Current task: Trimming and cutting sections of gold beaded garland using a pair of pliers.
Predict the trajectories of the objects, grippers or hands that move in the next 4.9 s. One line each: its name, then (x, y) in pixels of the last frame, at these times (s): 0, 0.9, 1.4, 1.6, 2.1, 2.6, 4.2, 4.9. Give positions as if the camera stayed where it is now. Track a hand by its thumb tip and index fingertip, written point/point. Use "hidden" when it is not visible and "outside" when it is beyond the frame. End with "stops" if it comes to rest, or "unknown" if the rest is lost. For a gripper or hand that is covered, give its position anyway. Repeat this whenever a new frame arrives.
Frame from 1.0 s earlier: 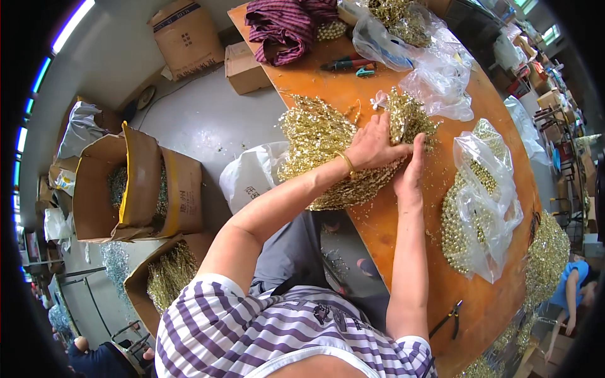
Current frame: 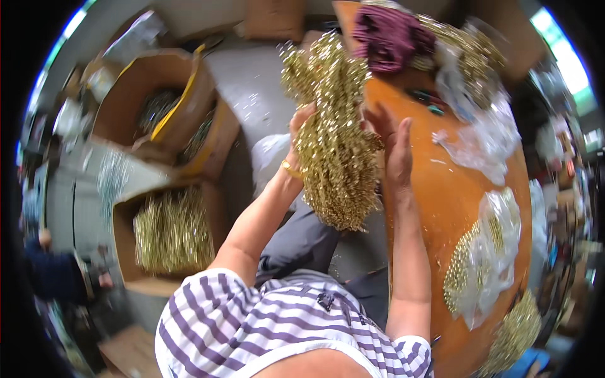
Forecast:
bundle of gold beaded garland: (333, 132) (107, 238) (136, 233) hidden hidden hidden hidden hidden
left hand: (312, 104)/(352, 105) (109, 231)/(88, 230) (312, 231)/(306, 213) (298, 228)/(297, 209) (333, 212)/(331, 179) (241, 229)/(227, 214) (369, 274)/(393, 278) (478, 260)/(492, 260)
right hand: (401, 121)/(385, 111) (371, 143)/(357, 150) (377, 181)/(369, 177) (328, 209)/(330, 203) (340, 283)/(344, 280) (361, 282)/(358, 282) (366, 283)/(373, 276) (358, 304)/(366, 303)

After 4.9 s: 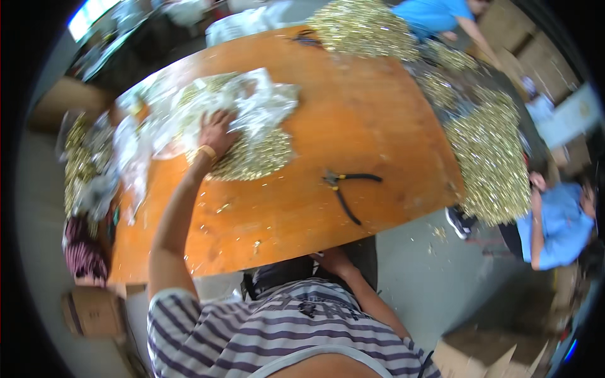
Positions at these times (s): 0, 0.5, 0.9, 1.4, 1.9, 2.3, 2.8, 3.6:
crumpled clear plastic bag: (134, 151) (134, 151) (134, 151) (134, 151) (134, 151) (134, 151) (134, 151) (115, 112)
left hand: (235, 132)/(233, 113) (236, 123)/(236, 104) (196, 204)/(176, 183) (269, 244)/(250, 205) (184, 254)/(156, 244) (231, 273)/(222, 250) (109, 204)/(105, 211) (40, 169)/(43, 145)
right hand: (309, 257)/(310, 245) (319, 265)/(318, 253) (340, 217)/(339, 197) (302, 193)/(307, 165) (254, 228)/(248, 191) (247, 290)/(234, 277) (239, 254)/(231, 248) (247, 256)/(246, 257)

